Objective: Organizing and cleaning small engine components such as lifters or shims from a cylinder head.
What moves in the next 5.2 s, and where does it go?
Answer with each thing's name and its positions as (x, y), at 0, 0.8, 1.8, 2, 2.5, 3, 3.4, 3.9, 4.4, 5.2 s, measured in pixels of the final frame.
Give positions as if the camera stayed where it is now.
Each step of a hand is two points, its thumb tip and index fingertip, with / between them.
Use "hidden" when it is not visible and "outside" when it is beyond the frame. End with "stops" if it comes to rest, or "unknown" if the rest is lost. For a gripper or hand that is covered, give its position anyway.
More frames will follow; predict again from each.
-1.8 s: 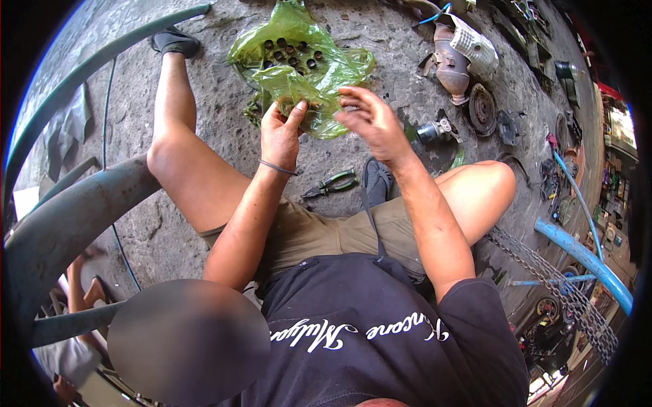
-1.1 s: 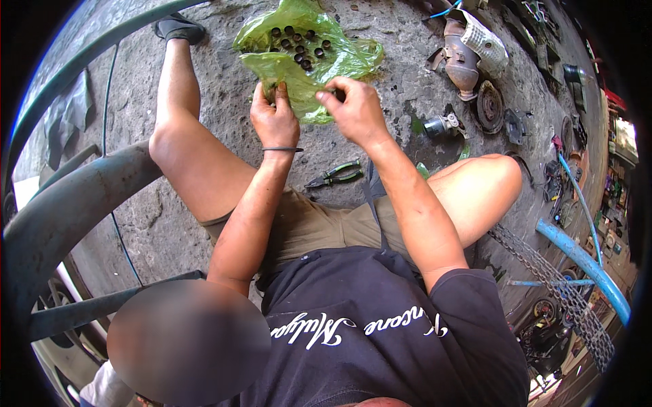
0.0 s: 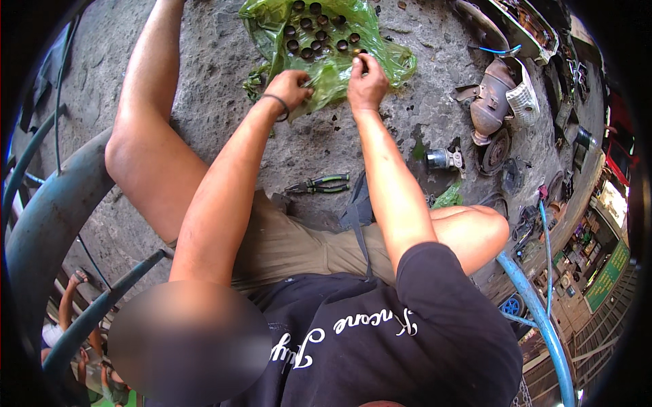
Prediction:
torn piece of green plastic: (326, 86) (314, 92) (318, 89) (316, 89) (314, 79) (331, 129) (348, 176) (344, 219) (354, 225) (388, 248)
small metal valve lifter: (361, 54) (319, 80) (316, 79) (316, 79) hidden hidden hidden (352, 229) hidden hidden
left hand: (311, 94)/(310, 82) (313, 70)/(313, 63) (311, 83)/(310, 73) (313, 79)/(311, 71) (304, 62)/(290, 64) (323, 115)/(332, 115) (340, 161)/(360, 163) (329, 208)/(363, 196) (338, 219)/(369, 210) (368, 240)/(384, 233)
right hand: (358, 58)/(360, 56) (326, 87)/(325, 83) (327, 80)/(324, 75) (323, 88)/(321, 77) (317, 85)/(334, 75) (350, 151)/(363, 135) (363, 202)/(345, 193) (365, 256)/(352, 220) (351, 249)/(373, 213) (419, 256)/(425, 240)

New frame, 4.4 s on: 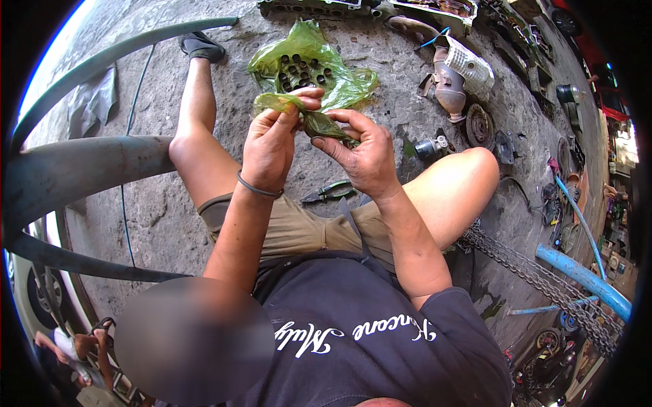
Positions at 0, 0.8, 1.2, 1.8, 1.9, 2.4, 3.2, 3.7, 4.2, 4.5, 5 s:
torn piece of green plastic: (311, 117) (330, 114) (331, 159) (330, 159) (337, 143) (305, 141) (297, 127) (304, 121) (310, 126) (308, 132) (311, 127)
left hand: (294, 103)/(314, 102) (308, 101)/(327, 111) (323, 139)/(319, 136) (310, 145)/(324, 129) (313, 146)/(322, 132) (314, 139)/(313, 129) (307, 137)/(305, 131) (307, 128)/(309, 117) (322, 136)/(320, 127) (310, 132)/(308, 128) (319, 142)/(319, 124)
right hand: (317, 140)/(327, 117) (353, 113)/(353, 103) (332, 148)/(328, 139) (340, 149)/(330, 138) (342, 136)/(339, 115) (329, 129)/(333, 125) (321, 137)/(326, 126) (325, 135)/(325, 124) (333, 125)/(325, 125) (331, 143)/(330, 132) (330, 136)/(329, 126)

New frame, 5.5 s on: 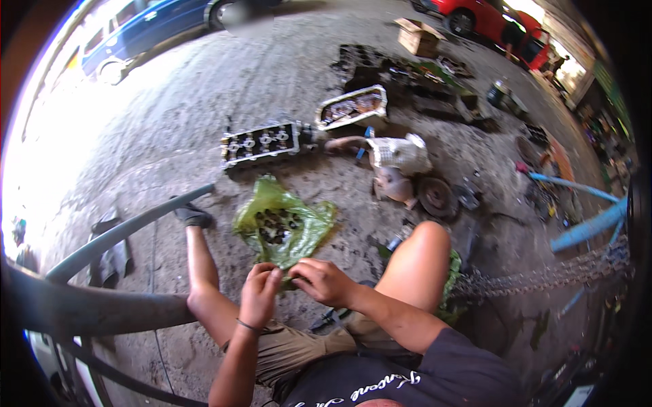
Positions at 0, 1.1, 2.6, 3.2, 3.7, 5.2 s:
torn piece of green plastic: (286, 279) (283, 280) (245, 287) stops
torn piece of green plastic: hidden hidden (423, 303) (442, 224) (307, 231) (294, 216)
left hand: (279, 276)/(280, 274) (263, 279)/(262, 276) (237, 270)/(239, 272) (263, 259)/(263, 259) (311, 246)/(298, 218) (290, 228)/(285, 230)
right hand: (295, 283)/(294, 274) (299, 278)/(312, 279) (422, 311)/(428, 313) (445, 206)/(443, 204) (311, 227)/(316, 230) (305, 220)/(307, 220)

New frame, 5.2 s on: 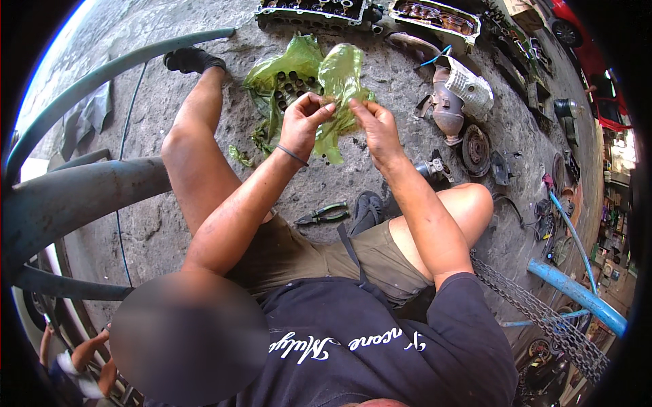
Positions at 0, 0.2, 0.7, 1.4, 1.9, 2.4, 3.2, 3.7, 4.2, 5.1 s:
torn piece of green plastic: (341, 94) (336, 98) (310, 135) (317, 138) (300, 137) (303, 142) (304, 131) (306, 128) (300, 121) (292, 136)
small metal valve lifter: (315, 98) (315, 98) (315, 98) (313, 130) (305, 128) (303, 130) hidden hidden hidden hidden
left hand: (331, 106)/(324, 106) (310, 99)/(311, 96) (288, 146)/(277, 140) (300, 131)/(305, 122) (287, 129)/(287, 126) (296, 127)/(300, 123) (299, 136)/(298, 132) (290, 116)/(289, 107) (296, 118)/(301, 120) (280, 119)/(296, 117)
right hand: (355, 104)/(352, 104) (358, 90)/(353, 93) (314, 134)/(315, 127) (318, 136)/(319, 133) (306, 134)/(306, 133) (314, 144)/(309, 136) (307, 135)/(305, 121) (306, 133)/(311, 123) (303, 136)/(310, 119) (313, 146)/(299, 130)

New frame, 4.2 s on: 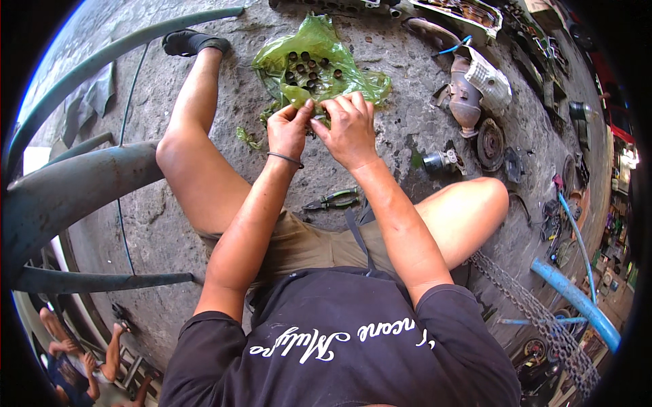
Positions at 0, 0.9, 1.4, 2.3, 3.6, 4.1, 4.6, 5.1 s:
torn piece of green plastic: (314, 105) (309, 117) (309, 112) (318, 99) (330, 106) (323, 106) (326, 117) (337, 115)
left hand: (310, 102)/(315, 104) (293, 103)/(310, 101) (288, 98)/(304, 93) (289, 106)/(302, 114) (329, 131)/(324, 124) (324, 126)/(319, 122) (312, 116)/(316, 107) (322, 119)/(327, 107)
right hand: (316, 121)/(325, 104) (328, 133)/(314, 116) (320, 113)/(312, 129) (391, 123)/(332, 84) (331, 115)/(334, 122) (330, 121)/(330, 117) (328, 116)/(320, 118) (340, 116)/(332, 116)

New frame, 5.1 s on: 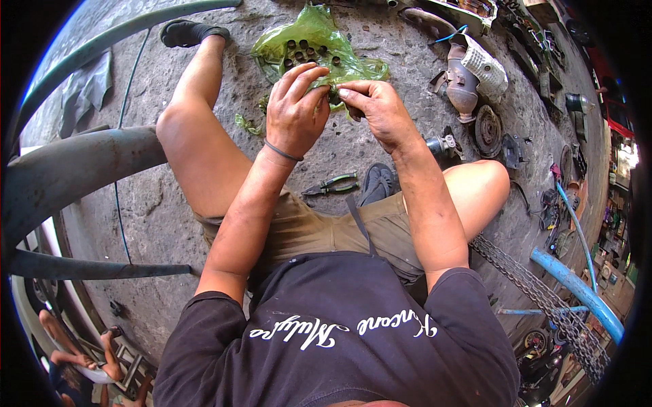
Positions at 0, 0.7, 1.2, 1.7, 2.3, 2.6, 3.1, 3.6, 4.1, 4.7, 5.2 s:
torn piece of green plastic: (335, 97) (319, 90) (323, 102) (269, 117) stops
torn piece of green plastic: hidden hidden hidden hidden hidden (465, 200) (455, 201) (482, 168) (394, 78) (337, 92) (326, 102)
left hand: (322, 95)/(326, 83) (299, 80)/(307, 78) (285, 92)/(301, 90) (253, 94)/(247, 99) (225, 104)/(221, 107) (226, 96)/(218, 97) (236, 98)/(230, 99) (260, 80)/(258, 80) (389, 57)/(376, 69) (324, 91)/(327, 96) (325, 92)/(314, 78)
right hand: (340, 92)/(332, 94) (344, 94)/(350, 97) (345, 91)/(349, 92) (365, 84)/(367, 81) (562, 182)/(563, 173) (467, 203)/(468, 201) (440, 200)/(450, 210) (488, 172)/(487, 172) (404, 60)/(399, 53) (354, 90)/(353, 88) (324, 102)/(327, 96)

